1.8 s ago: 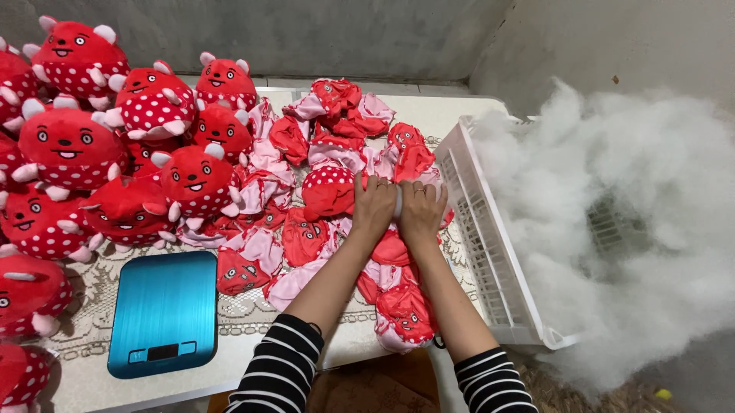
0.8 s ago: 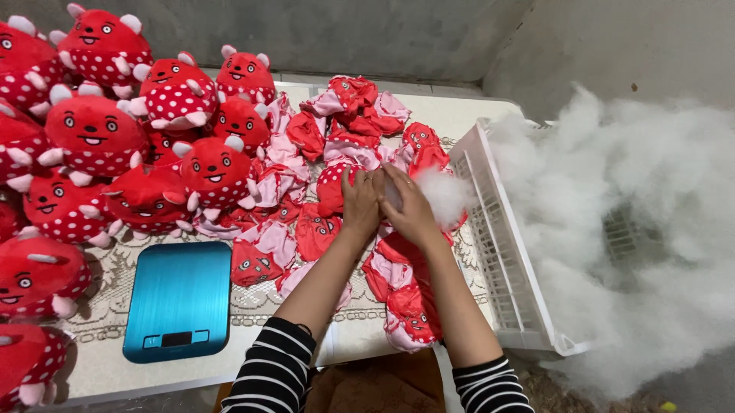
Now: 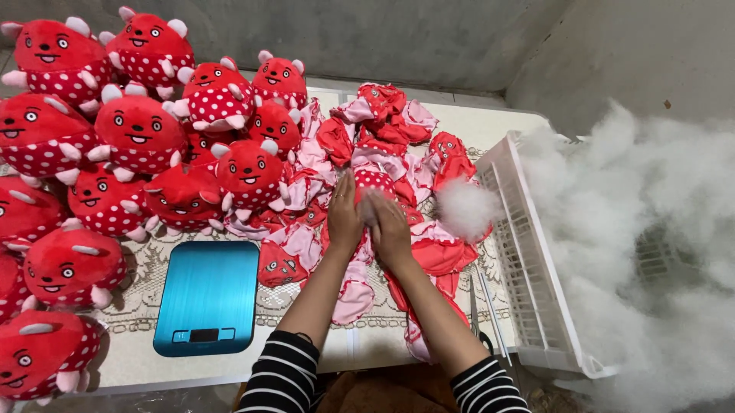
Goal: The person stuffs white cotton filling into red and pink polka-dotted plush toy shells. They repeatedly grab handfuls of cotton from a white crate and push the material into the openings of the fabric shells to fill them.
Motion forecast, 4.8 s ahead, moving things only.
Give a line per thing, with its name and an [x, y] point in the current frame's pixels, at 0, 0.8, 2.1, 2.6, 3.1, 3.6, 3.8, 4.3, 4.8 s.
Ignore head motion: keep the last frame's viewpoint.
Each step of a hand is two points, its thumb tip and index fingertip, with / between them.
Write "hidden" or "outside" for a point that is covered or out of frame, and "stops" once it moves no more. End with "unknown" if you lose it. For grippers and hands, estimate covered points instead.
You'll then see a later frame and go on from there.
left hand: [360, 200]/[353, 171] [360, 202]/[359, 179] [363, 204]/[362, 179] [365, 202]/[365, 179] [363, 200]/[364, 174] [365, 189]/[370, 169] [363, 176]/[365, 177] [365, 196]/[370, 172] [361, 179]/[364, 178]
right hand: [370, 215]/[368, 193] [366, 222]/[363, 199] [373, 204]/[372, 183] [375, 199]/[374, 167] [374, 197]/[364, 165] [380, 197]/[374, 160] [378, 206]/[374, 166] [385, 193]/[372, 165] [379, 196]/[376, 170]

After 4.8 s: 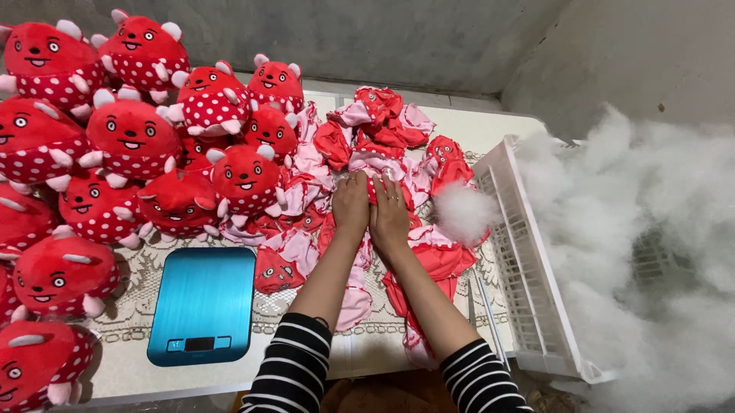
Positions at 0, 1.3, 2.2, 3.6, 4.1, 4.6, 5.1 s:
left hand: [359, 184]/[362, 183] [367, 208]/[367, 175] [369, 199]/[369, 173] [362, 183]/[365, 176] [364, 208]/[361, 163] [345, 187]/[352, 169] [346, 190]/[350, 164]
right hand: [376, 201]/[373, 175] [381, 209]/[383, 182] [379, 202]/[378, 177] [373, 202]/[373, 171] [375, 200]/[370, 172] [360, 198]/[363, 191] [354, 182]/[364, 164]

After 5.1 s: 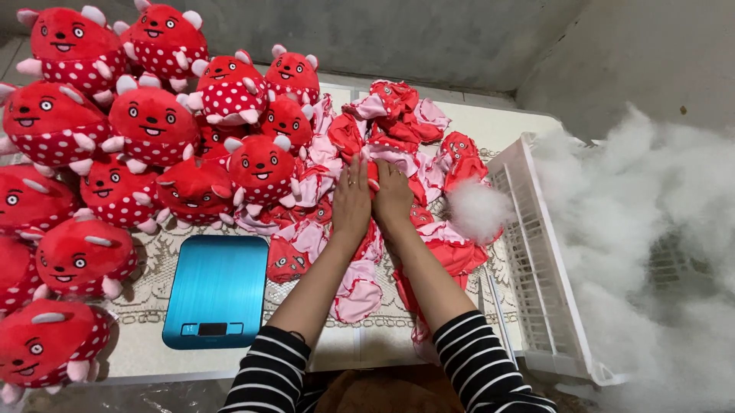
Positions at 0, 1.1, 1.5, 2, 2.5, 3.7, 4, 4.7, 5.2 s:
red polka-dotted plush toy shell: [372, 180] [381, 184] [388, 177] [384, 177] [388, 179] [370, 177] [375, 185] [367, 183] [377, 182]
left hand: [359, 185]/[364, 159] [370, 171]/[373, 168] [369, 180]/[374, 158] [373, 176]/[379, 158] [373, 170]/[386, 152] [360, 183]/[361, 179] [373, 173]/[382, 155] [354, 186]/[360, 160] [371, 172]/[380, 157]
right hand: [367, 177]/[377, 160] [382, 199]/[382, 162] [385, 187]/[405, 158] [386, 181]/[390, 154] [386, 194]/[398, 162] [382, 173]/[371, 158] [377, 195]/[383, 155] [373, 172]/[368, 169] [385, 194]/[380, 174]

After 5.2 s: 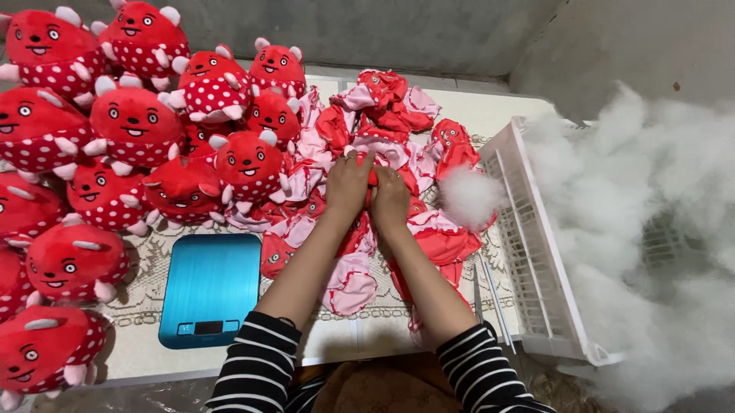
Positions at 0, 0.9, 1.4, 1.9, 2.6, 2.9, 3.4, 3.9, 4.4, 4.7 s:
red polka-dotted plush toy shell: [370, 176] [368, 180] [370, 183] [369, 180] [372, 178] [374, 177] [373, 177] [374, 176] [386, 182] [386, 182]
white cotton clump: [470, 196] [470, 196] [470, 196] [470, 196] [470, 196] [470, 196] [470, 196] [470, 196] [470, 196] [453, 200]
left hand: [363, 166]/[372, 151] [370, 192]/[356, 153] [363, 173]/[362, 169] [369, 184]/[368, 160] [364, 175]/[368, 158] [363, 183]/[368, 157] [364, 166]/[366, 156] [363, 168]/[367, 161] [411, 192]/[393, 150] [445, 197]/[460, 170]
right hand: [378, 188]/[373, 168] [376, 185]/[372, 165] [370, 192]/[368, 176] [376, 171]/[373, 173] [378, 185]/[374, 162] [376, 180]/[375, 153] [376, 186]/[376, 171] [378, 174]/[379, 172] [426, 183]/[447, 149] [450, 198]/[457, 180]

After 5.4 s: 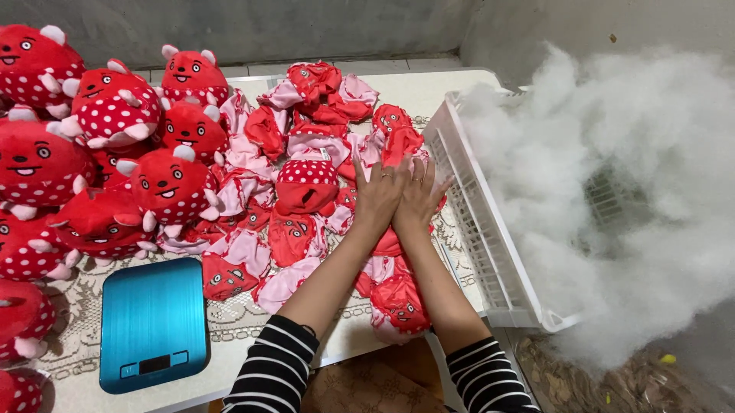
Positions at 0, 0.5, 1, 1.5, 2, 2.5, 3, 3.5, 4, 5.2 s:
red polka-dotted plush toy shell: [307, 186] [307, 186] [307, 186] [307, 186] [301, 193] [297, 188] [286, 192] [295, 188] [290, 188] [296, 185]
small white cotton tuft: hidden hidden [378, 183] [356, 170] [333, 169] [311, 199] hidden hidden hidden hidden
left hand: [397, 178]/[407, 157] [375, 184]/[375, 181] [361, 179]/[361, 178] [341, 164]/[345, 158] [305, 202]/[303, 162] [302, 185]/[293, 156] [294, 183]/[293, 162] [293, 185]/[293, 161] [294, 190]/[295, 166] [290, 173]/[290, 169]
right hand: [397, 179]/[405, 161] [412, 181]/[412, 179] [429, 181]/[430, 172] [385, 207]/[401, 148] [341, 181]/[327, 158] [305, 192]/[305, 180] [299, 183]/[291, 159] [304, 188]/[306, 177] [300, 178]/[291, 153] [313, 196]/[310, 161]

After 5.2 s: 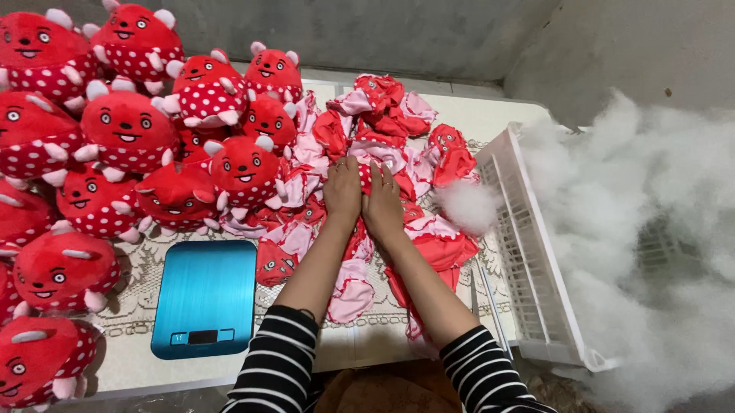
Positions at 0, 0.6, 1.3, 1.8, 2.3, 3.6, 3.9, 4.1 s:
left hand: [349, 169]/[350, 166] [355, 182]/[354, 161] [352, 167]/[356, 160] [357, 178]/[363, 158] [350, 179]/[357, 152] [368, 192]/[359, 170] [357, 185]/[357, 184] [356, 187]/[353, 188]
right hand: [369, 195]/[373, 162] [356, 167]/[353, 155] [369, 196]/[367, 159] [374, 189]/[370, 157] [365, 210]/[362, 168] [381, 190]/[379, 187] [359, 207]/[367, 183] [365, 197]/[366, 179]

